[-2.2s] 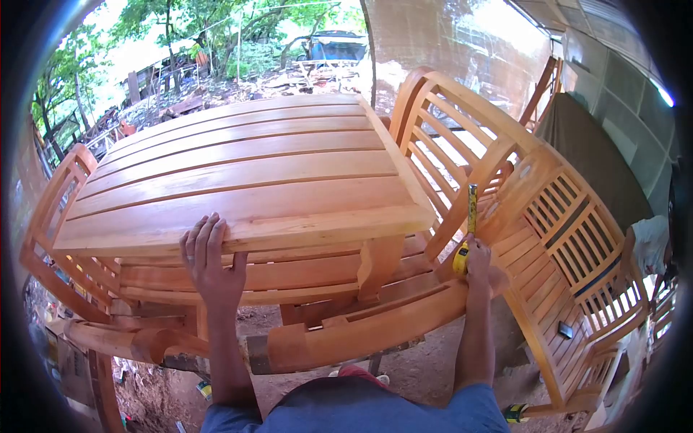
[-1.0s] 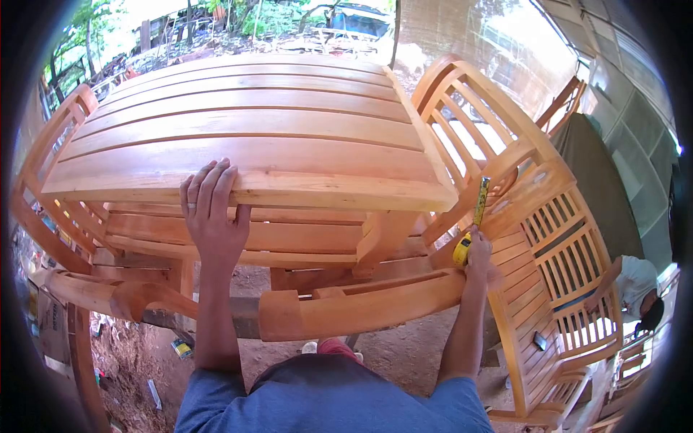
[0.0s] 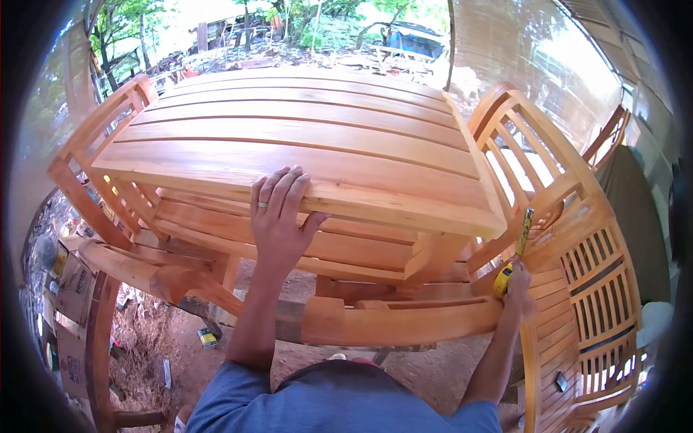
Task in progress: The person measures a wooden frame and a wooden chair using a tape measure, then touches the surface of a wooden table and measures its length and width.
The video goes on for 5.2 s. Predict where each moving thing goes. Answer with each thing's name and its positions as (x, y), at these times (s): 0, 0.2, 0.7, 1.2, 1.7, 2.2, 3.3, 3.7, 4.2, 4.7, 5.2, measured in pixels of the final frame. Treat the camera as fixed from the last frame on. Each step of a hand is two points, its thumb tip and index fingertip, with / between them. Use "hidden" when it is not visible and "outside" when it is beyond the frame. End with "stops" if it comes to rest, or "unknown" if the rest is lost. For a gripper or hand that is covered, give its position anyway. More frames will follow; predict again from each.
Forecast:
yellow tape measure: (504, 279) (503, 279) (504, 280) (503, 280) (504, 280) (510, 273) (349, 149) (351, 157) (339, 148) (345, 147) (346, 152)
left hand: (329, 210)/(307, 178) (331, 210)/(306, 178) (328, 209)/(306, 178) (314, 209)/(307, 178) (312, 207)/(306, 177) (342, 218)/(302, 180) (336, 210)/(304, 183) (354, 131)/(354, 120) (331, 106)/(337, 120) (299, 94)/(306, 130) (297, 95)/(304, 135)
right hand: (517, 258)/(511, 265) (517, 257)/(511, 264) (517, 258)/(511, 264) (518, 258)/(510, 265) (517, 258)/(510, 263) (527, 252)/(518, 254) (341, 165)/(353, 131) (347, 164)/(365, 109) (338, 166)/(353, 115) (348, 163)/(359, 134) (347, 166)/(338, 137)

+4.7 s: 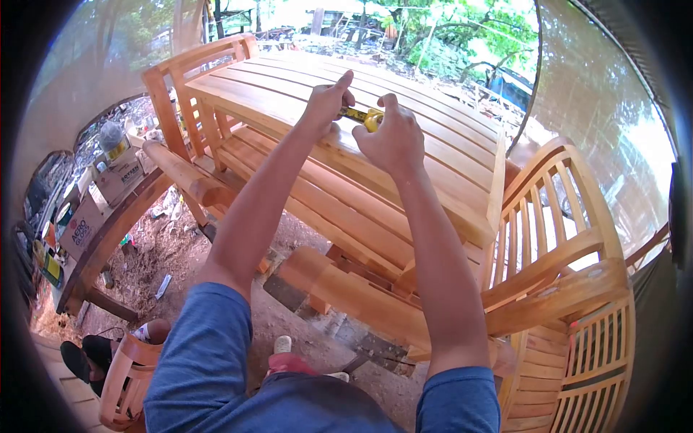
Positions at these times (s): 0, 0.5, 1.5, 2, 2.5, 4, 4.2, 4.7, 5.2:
yellow tape measure: (372, 120) (370, 123) (453, 257) (405, 228) (359, 203) (521, 295) (522, 295) (528, 285) (516, 291)
left hand: (351, 75)/(350, 102) (348, 74)/(347, 105) (176, 77)/(191, 84) (208, 90)/(210, 92) (205, 89)/(210, 93) (375, 154)/(382, 130) (375, 154)/(382, 131) unknown
right hand: (367, 128)/(383, 112) (364, 130)/(366, 109) (464, 231)/(472, 247) (354, 183)/(365, 206) (299, 156)/(314, 177) (515, 250)/(526, 273) (513, 248)/(526, 270) (507, 248)/(518, 264) (504, 254)/(502, 272)

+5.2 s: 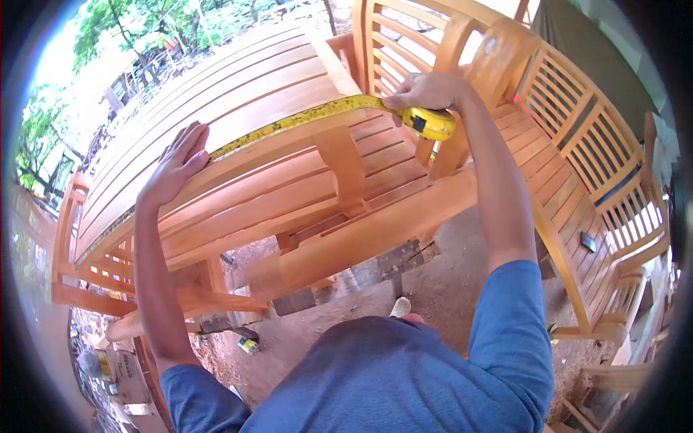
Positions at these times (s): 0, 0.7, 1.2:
right hand: (384, 106)/(402, 119) (386, 97)/(412, 104) (376, 96)/(402, 103)

